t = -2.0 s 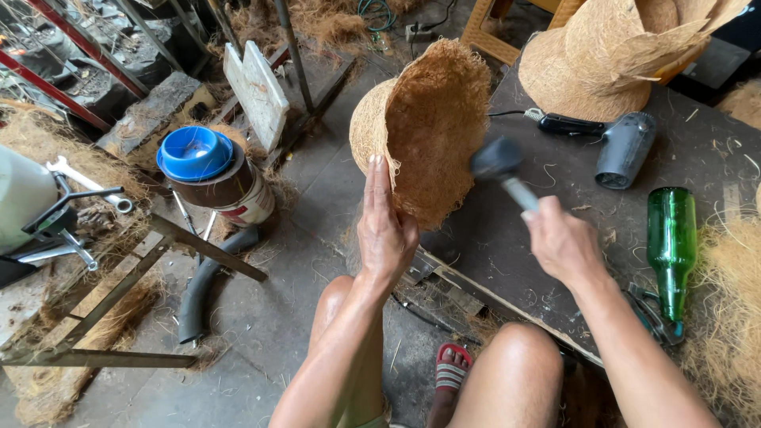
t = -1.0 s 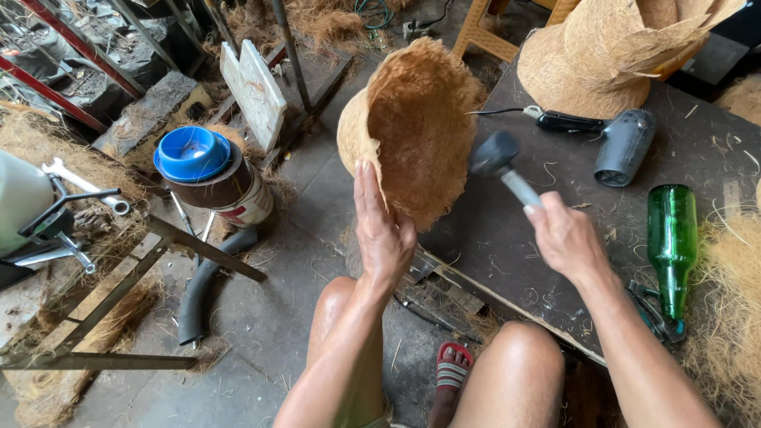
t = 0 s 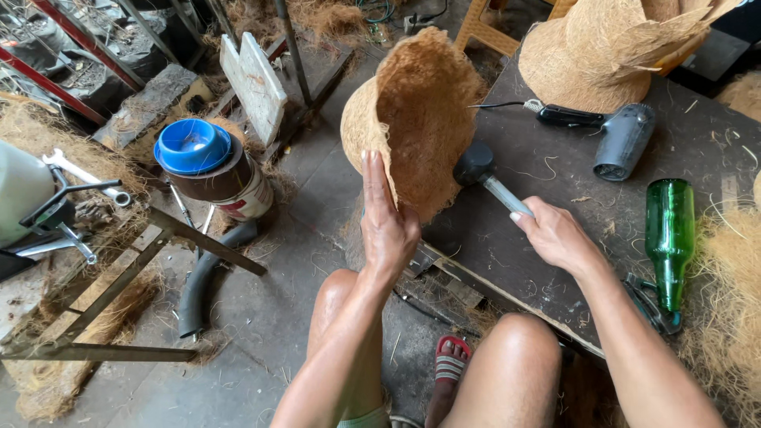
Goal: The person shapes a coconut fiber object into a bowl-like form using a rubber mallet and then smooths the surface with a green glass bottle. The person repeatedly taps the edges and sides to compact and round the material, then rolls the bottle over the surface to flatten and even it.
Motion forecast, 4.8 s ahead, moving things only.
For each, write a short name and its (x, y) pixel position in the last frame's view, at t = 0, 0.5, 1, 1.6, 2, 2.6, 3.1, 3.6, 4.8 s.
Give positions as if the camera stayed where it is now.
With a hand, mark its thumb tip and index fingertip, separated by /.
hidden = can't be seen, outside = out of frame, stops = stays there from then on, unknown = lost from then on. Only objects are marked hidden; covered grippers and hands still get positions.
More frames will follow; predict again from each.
rubber mallet with gray handle: (492, 184) (483, 191) (486, 188) (530, 166) (503, 175) (495, 186) (517, 171) (494, 181) (492, 190)
left hand: (398, 215)/(370, 151) (392, 213)/(379, 142) (410, 200)/(356, 157) (391, 211)/(377, 150) (393, 212)/(387, 147) (388, 198)/(383, 143) (375, 200)/(379, 142) (374, 198)/(380, 135) (381, 198)/(367, 132)
right hand: (521, 218)/(523, 218) (510, 224)/(517, 223) (511, 221)/(522, 225) (548, 206)/(554, 216) (524, 211)/(536, 212) (523, 214)/(536, 218) (542, 205)/(549, 207) (519, 210)/(536, 215) (516, 220)/(524, 225)

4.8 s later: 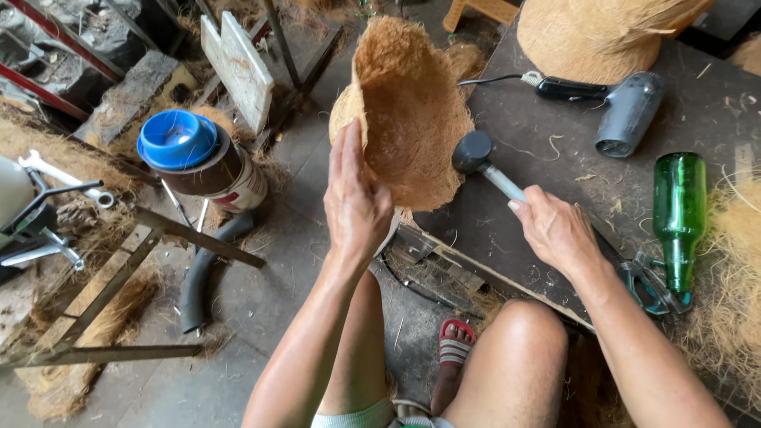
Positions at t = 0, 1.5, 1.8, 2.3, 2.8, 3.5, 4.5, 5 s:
rubber mallet with gray handle: (491, 174) (499, 177) (502, 177) (496, 173) (493, 174) (508, 164) (502, 169) (505, 170)
left hand: (372, 190)/(353, 119) (380, 185)/(345, 134) (388, 190)/(348, 139) (370, 200)/(353, 137) (371, 198)/(358, 135) (371, 193)/(359, 129) (396, 193)/(340, 164) (394, 203)/(352, 155)
right hand: (517, 205)/(526, 209) (509, 215)/(520, 190) (533, 217)/(538, 217) (525, 213)/(535, 201) (527, 212)/(541, 207) (535, 205)/(555, 206) (526, 215)/(544, 214) (533, 213)/(544, 223)

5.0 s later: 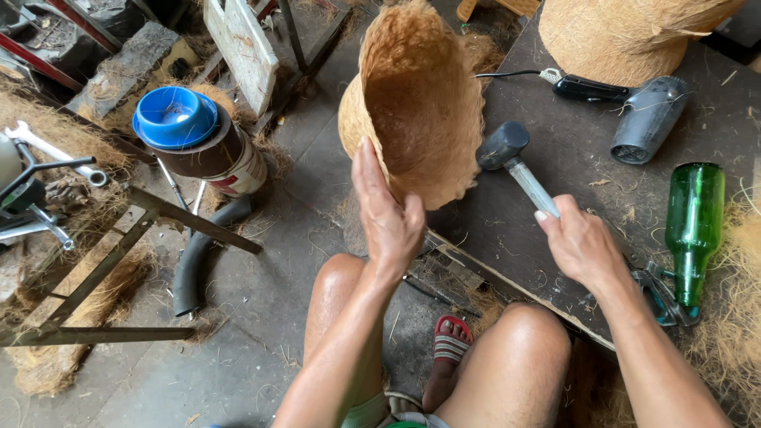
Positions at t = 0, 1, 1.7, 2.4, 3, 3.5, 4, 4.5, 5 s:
coconut fiber bowl-shaped hat: (413, 107) (410, 105) (403, 111) (412, 111) (407, 114) (408, 115) (408, 118) (409, 117) (405, 123)
rubber mallet with gray handle: (517, 169) (510, 160) (499, 172) (556, 132) (509, 153) (495, 187) (539, 165) (500, 162) (511, 161)
left hand: (402, 198)/(362, 145) (381, 183)/(368, 107) (382, 177)/(332, 161) (387, 191)/(357, 123) (383, 189)/(353, 121) (395, 187)/(354, 130) (375, 191)/(344, 116) (381, 188)/(357, 110) (380, 187)/(353, 107)
right hand: (543, 215)/(554, 226) (538, 199)/(554, 201) (523, 213)/(542, 212) (565, 182)/(582, 184) (537, 197)/(551, 196) (523, 225)/(543, 225) (563, 212)/(571, 215) (529, 200)/(545, 204) (532, 198)/(547, 205)

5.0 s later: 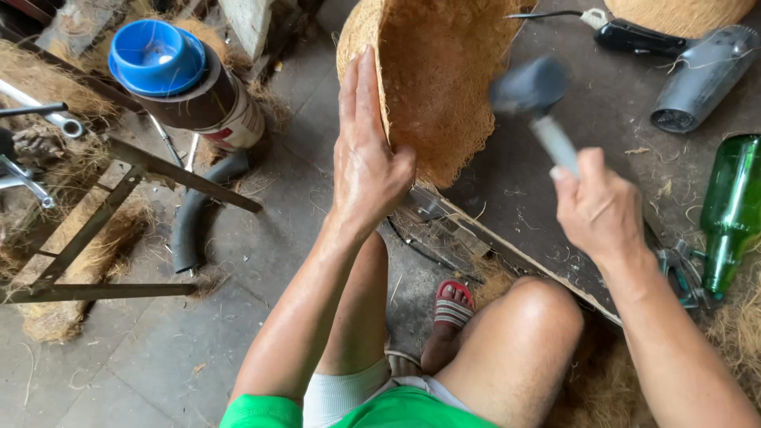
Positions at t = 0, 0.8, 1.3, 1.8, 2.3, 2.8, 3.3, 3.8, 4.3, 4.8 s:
coconut fiber bowl-shaped hat: (428, 74) (425, 72) (429, 74) (434, 70) (431, 69) (430, 60) (438, 62) (439, 61) (426, 75) (422, 65)
rubber mallet with gray handle: (545, 124) (524, 154) (524, 155) (644, 75) (528, 134) (516, 155) (591, 109) (525, 144) (544, 140) (538, 115)
left hand: (394, 152)/(366, 51) (413, 130)/(342, 69) (418, 167)/(367, 106) (396, 164)/(382, 60) (397, 161)/(380, 58) (420, 159)/(348, 100) (388, 161)/(367, 67) (400, 145)/(354, 60) (382, 166)/(362, 65) (387, 132)/(366, 15)
right hand: (564, 168)/(580, 177) (548, 200)/(572, 201) (548, 201)/(571, 203) (644, 144)/(646, 145) (551, 180)/(575, 182) (545, 199)/(556, 203) (603, 170)/(614, 176) (549, 188)/(570, 192) (568, 189)/(580, 189) (563, 161)/(578, 163)

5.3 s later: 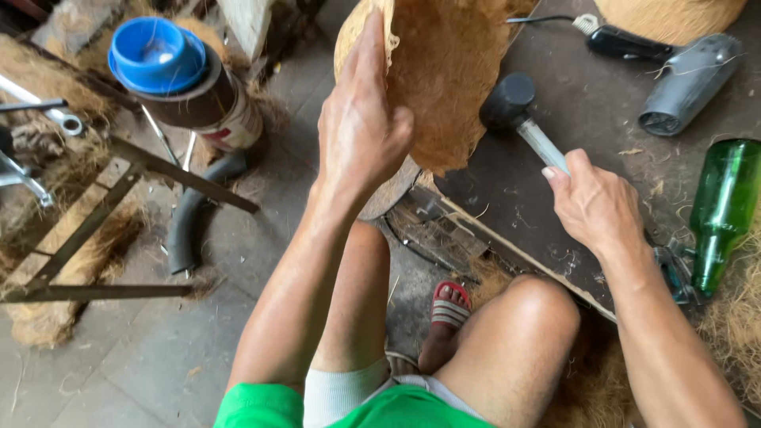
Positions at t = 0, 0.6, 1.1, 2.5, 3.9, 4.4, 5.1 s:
coconut fiber bowl-shaped hat: (430, 67) (427, 77) (438, 68) (419, 89) (448, 96) (456, 100) (439, 86)
rubber mallet with gray handle: (528, 130) (569, 109) (527, 132) (529, 146) (580, 116) (524, 169) (521, 164)
left hand: (390, 117)/(374, 11) (372, 102)/outside (386, 78)/(397, 20) (370, 47)/(374, 22) (388, 98)/outside (401, 99)/outside (385, 162)/(369, 92)
right hand: (551, 173)/(576, 176) (583, 162)/(597, 171) (555, 173)/(573, 181) (549, 186)/(573, 188) (598, 172)/(612, 183) (550, 204)/(573, 211) (549, 206)/(572, 207)

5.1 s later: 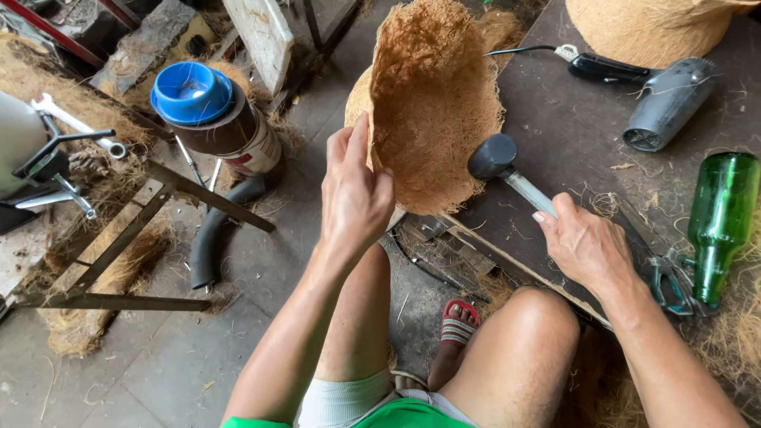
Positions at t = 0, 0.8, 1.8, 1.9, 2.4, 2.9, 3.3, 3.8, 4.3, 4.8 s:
coconut fiber bowl-shaped hat: (426, 107) (450, 86) (455, 83) (455, 85) (454, 86) (444, 89) (426, 103) (421, 108) (454, 79) (537, 133)
rubber mallet with gray handle: (514, 178) (548, 140) (537, 144) (544, 138) (535, 151) (541, 125) (541, 146) (523, 147) (593, 154) hidden
left hand: (380, 173)/(366, 114) (379, 130)/(386, 65) (390, 112)/(390, 35) (391, 108)/(390, 33) (381, 100)/(393, 31) (386, 70)/(403, 23) (362, 23)/(374, 33) (379, 46)/(381, 34) (325, 70)/(340, 19) (407, 154)/(409, 117)
right hand: (542, 217)/(565, 218) (568, 181)/(588, 190) (565, 189)/(578, 186) (566, 188)/(579, 184) (562, 195)/(572, 196) (565, 177)/(576, 176) (567, 196)/(580, 193) (554, 186)/(562, 189) (595, 198)/(608, 181) (629, 179)/(663, 143)

